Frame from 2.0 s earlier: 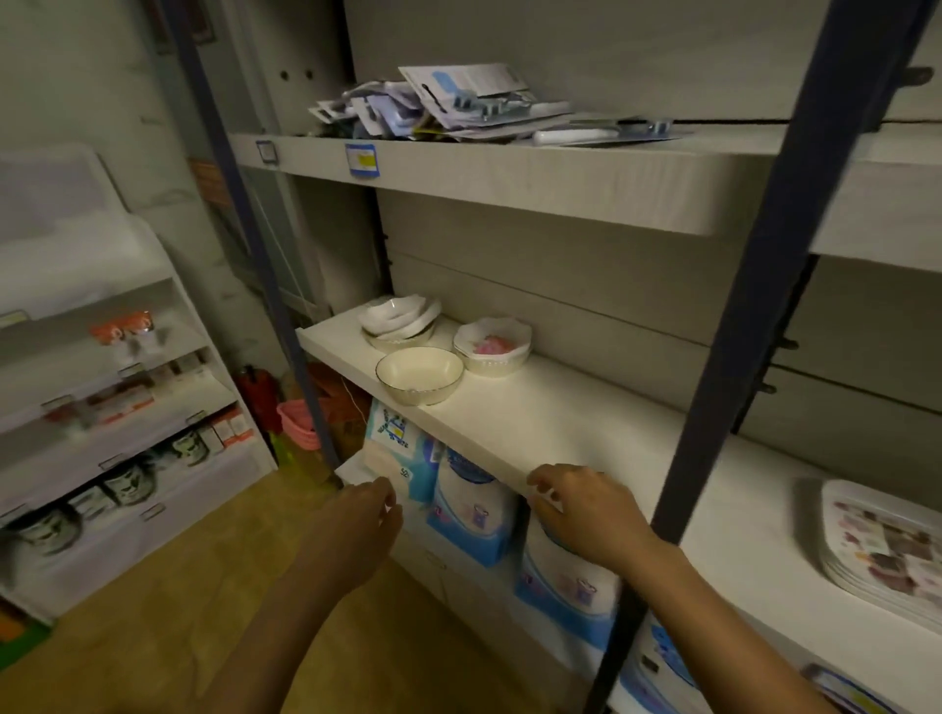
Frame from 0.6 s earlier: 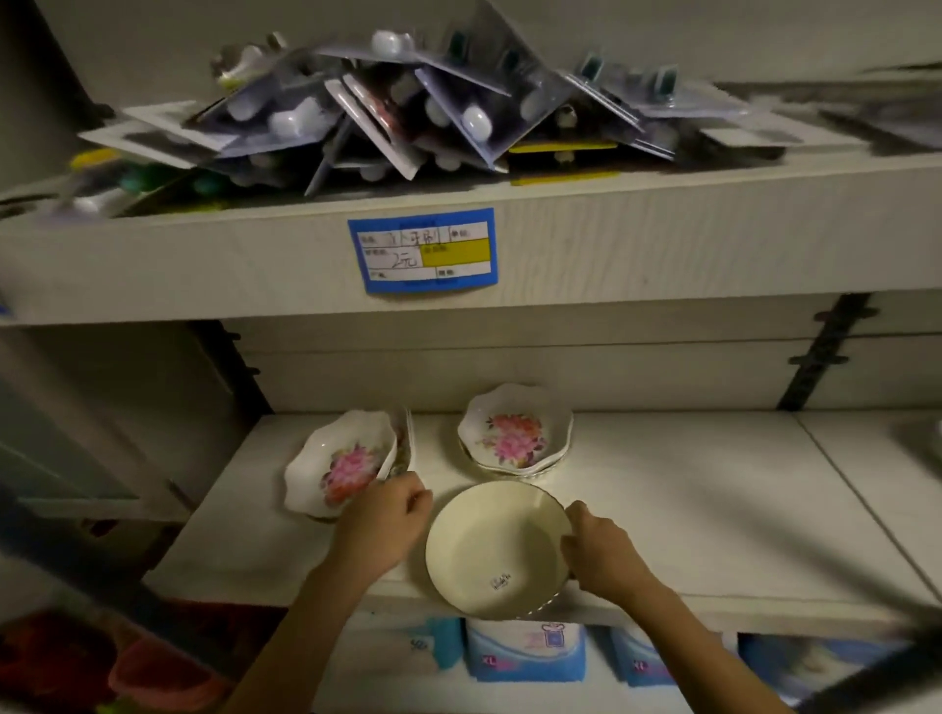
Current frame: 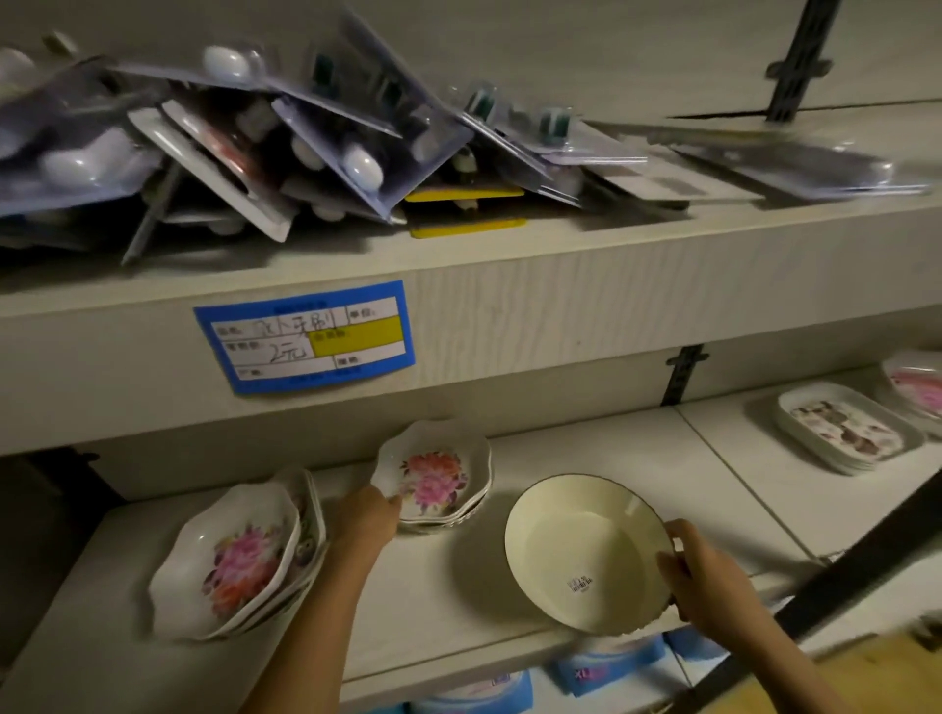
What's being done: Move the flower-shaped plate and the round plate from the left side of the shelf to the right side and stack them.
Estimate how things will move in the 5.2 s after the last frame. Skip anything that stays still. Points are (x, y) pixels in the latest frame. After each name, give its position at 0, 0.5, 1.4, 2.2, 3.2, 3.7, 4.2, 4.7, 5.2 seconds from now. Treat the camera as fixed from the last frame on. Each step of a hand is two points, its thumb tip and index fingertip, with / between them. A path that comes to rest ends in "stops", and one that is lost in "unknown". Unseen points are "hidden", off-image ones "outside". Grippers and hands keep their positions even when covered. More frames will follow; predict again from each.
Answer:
cream round plate with dark rim: (589, 554) (595, 550) (729, 600) outside outside outside outside outside outside
flower-shaped plate with rose print: (431, 471) (431, 472) (490, 479) outside outside (932, 382) stops
left hand: (397, 488)/(376, 504) (390, 498)/(375, 506) (438, 501)/(430, 542) (932, 671)/outside outside outside/(932, 403) outside/(919, 391) outside outside
right hand: (658, 550)/(652, 534) (664, 544)/(656, 527) (824, 618)/(822, 578) outside outside outside outside outside outside

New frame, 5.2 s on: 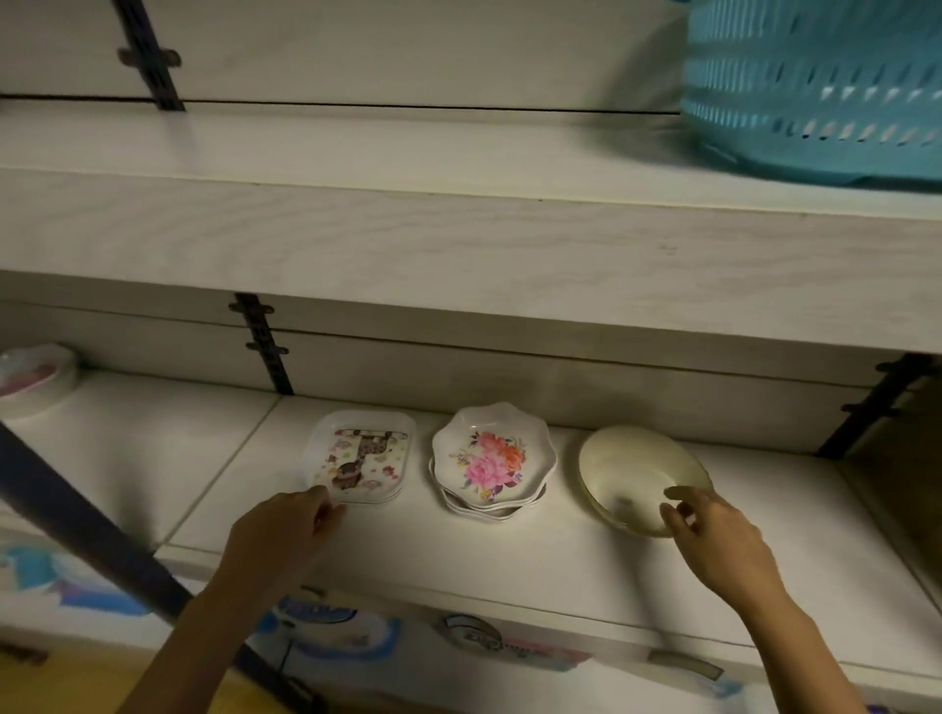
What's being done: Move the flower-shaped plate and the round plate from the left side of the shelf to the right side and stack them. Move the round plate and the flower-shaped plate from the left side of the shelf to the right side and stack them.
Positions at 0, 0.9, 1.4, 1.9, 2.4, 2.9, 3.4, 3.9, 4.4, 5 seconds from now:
flower-shaped plate with rose print: (29, 374) (29, 374) (29, 374) (29, 374) (34, 383) (21, 371) outside outside outside outside
left hand: (344, 488)/(332, 501) outside outside outside outside outside outside outside outside outside
right hand: (660, 504)/(660, 491) (64, 593)/(76, 568) outside outside (7, 370)/(59, 375) (18, 352)/(17, 371) outside outside outside outside

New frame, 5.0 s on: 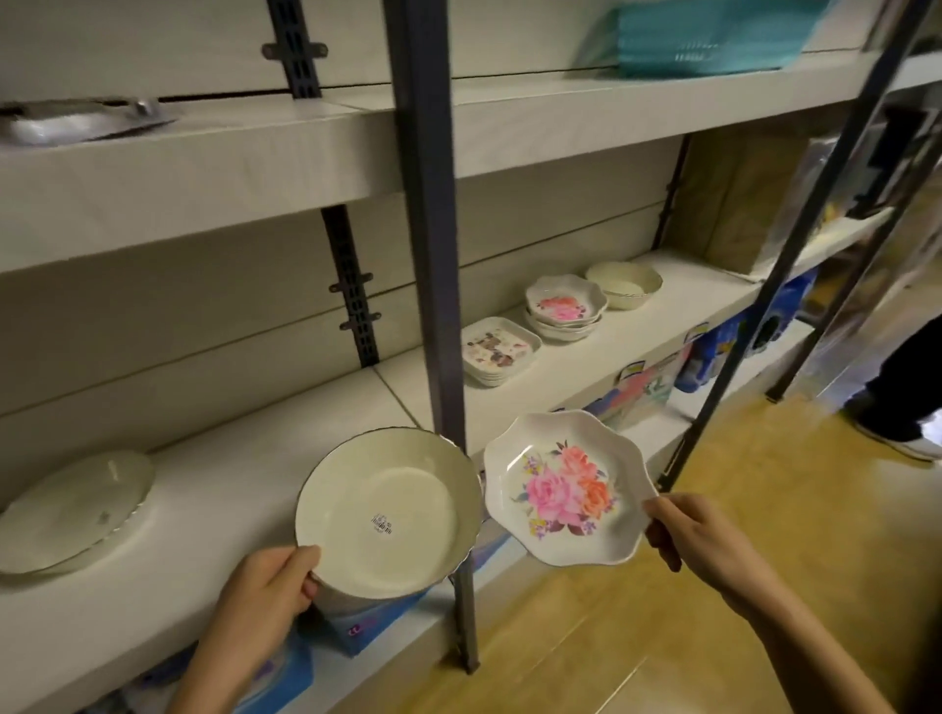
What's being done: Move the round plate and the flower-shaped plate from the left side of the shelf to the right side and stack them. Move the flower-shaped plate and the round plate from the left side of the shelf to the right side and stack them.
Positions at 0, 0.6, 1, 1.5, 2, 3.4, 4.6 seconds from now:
flower-shaped plate with rose print: (568, 487) (702, 402) (643, 311) (571, 296) (558, 297) stops
cream round plate with dark rim: (389, 512) (553, 404) (544, 346) (521, 320) (575, 296) (624, 279) (624, 279)
left hand: (318, 544)/(315, 590) (506, 422)/(517, 452) (513, 359)/(527, 380) (503, 336)/(522, 354) (568, 308)/(588, 317) (635, 281)/(623, 298) (430, 575)/(399, 587)
right hand: (643, 498)/(652, 543) (773, 418)/(775, 445) (694, 312)/(698, 329) (614, 283)/(618, 298) (647, 268)/(656, 285) (689, 270)/(691, 273) (502, 485)/(468, 478)

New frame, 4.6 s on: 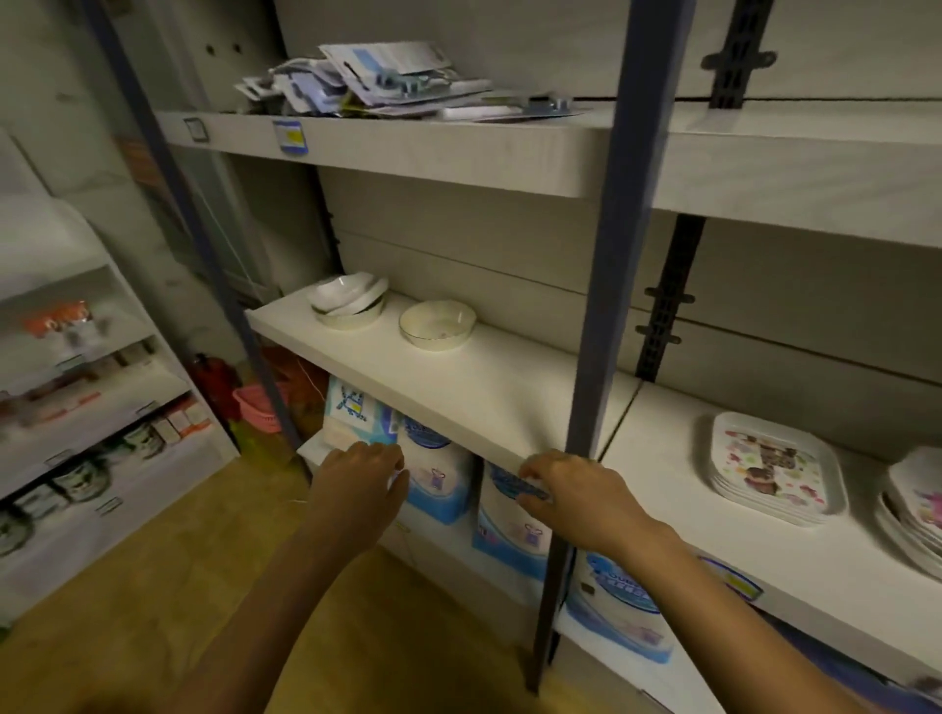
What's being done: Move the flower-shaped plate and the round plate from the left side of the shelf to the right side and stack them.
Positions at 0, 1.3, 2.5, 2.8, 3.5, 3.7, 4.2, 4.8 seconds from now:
cream round plate with dark rim: (437, 322) (438, 323) (396, 324) (401, 324) (539, 521) (608, 622) (781, 710) outside
flower-shaped plate with rose print: (340, 291) (340, 291) (337, 284) (339, 268) (472, 392) (492, 419) (558, 483) (866, 520)
left hand: (416, 456)/(410, 447) (324, 284)/(325, 292) (308, 288)/(308, 301) (307, 268)/(308, 284) (430, 367)/(404, 375) (451, 388)/(422, 399) (507, 431)/(466, 437) (770, 473)/(744, 497)
right hand: (513, 482)/(513, 460) (446, 332)/(452, 348) (398, 338)/(408, 345) (402, 344)/(413, 348) (549, 611)/(548, 605) outside outside outside

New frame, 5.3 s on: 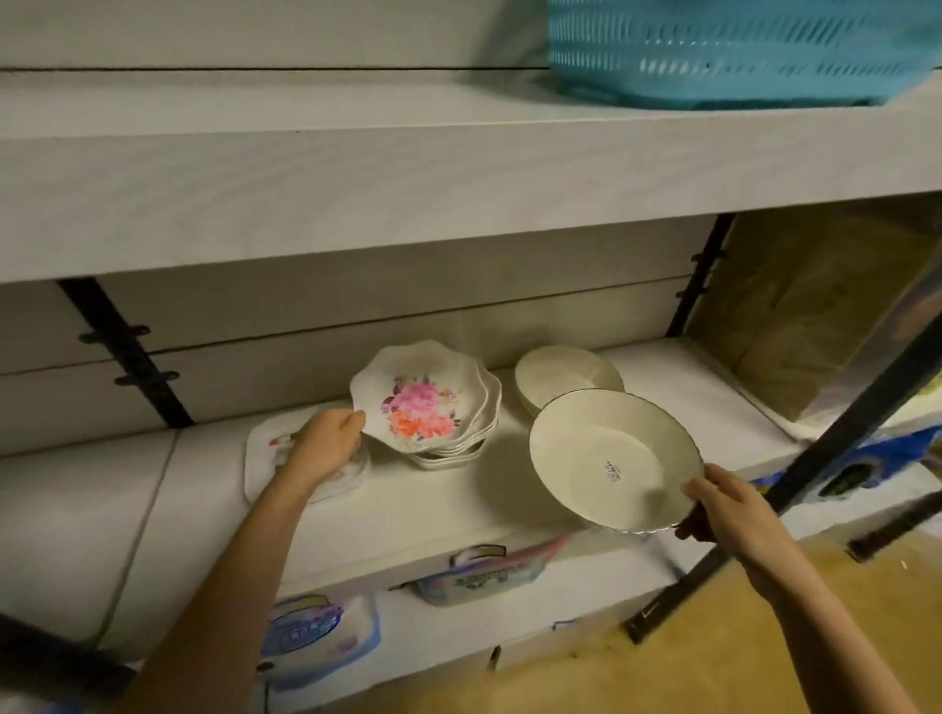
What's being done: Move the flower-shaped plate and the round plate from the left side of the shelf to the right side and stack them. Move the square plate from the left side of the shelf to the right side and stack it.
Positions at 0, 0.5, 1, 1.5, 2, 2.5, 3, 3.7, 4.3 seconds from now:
cream round plate with dark rim: (615, 459) (626, 415) (576, 369) (571, 382) stops
flower-shaped plate with rose print: (419, 396) (438, 394) stops
left hand: (361, 411)/(360, 441) (390, 393)/(391, 422) (366, 404)/(357, 420) (352, 442)/(343, 454) (207, 580)/(204, 596) outside outside outside outside
right hand: (683, 479)/(669, 485) (690, 422)/(675, 424) (622, 377)/(623, 390) (605, 397)/(610, 373) (434, 454)/(415, 434) (40, 700)/(26, 659) outside outside outside

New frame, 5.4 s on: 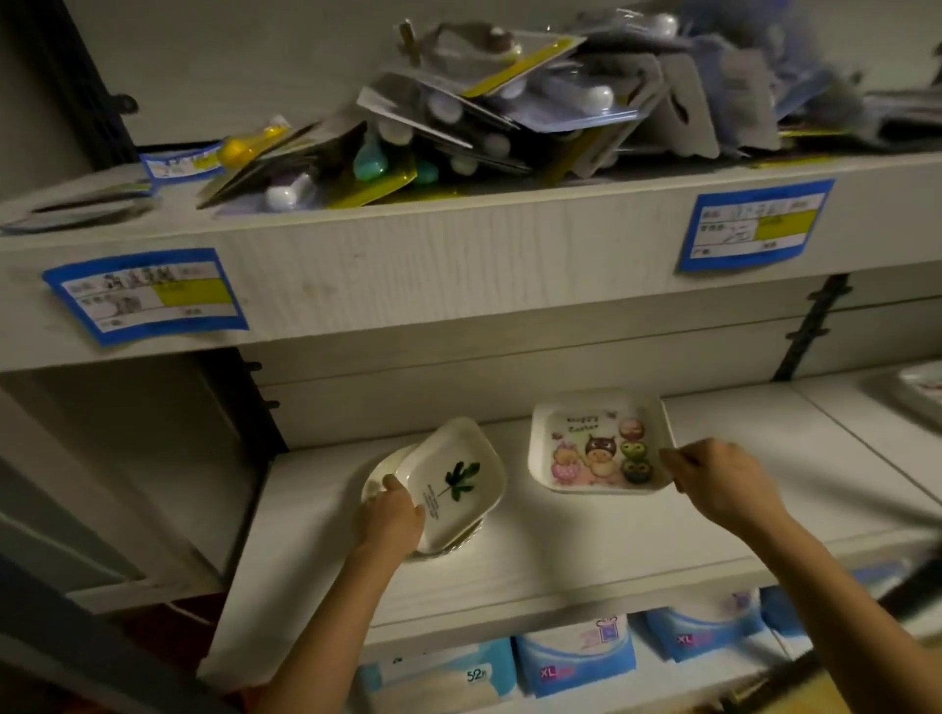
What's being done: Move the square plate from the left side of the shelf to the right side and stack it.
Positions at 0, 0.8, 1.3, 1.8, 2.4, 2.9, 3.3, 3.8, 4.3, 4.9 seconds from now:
square plate with Easter owl print: (601, 443) (722, 468) outside outside outside outside outside outside outside hidden
square plate with green leaf print: (449, 484) (484, 450) (807, 482) outside outside outside outside outside outside outside
left hand: (420, 498)/(384, 473) (430, 455)/(428, 454) (730, 450)/(721, 460) outside outside outside outside outside outside outside/(928, 384)
right hand: (664, 446)/(672, 486) (793, 488)/(793, 529) outside outside outside outside outside outside outside outside

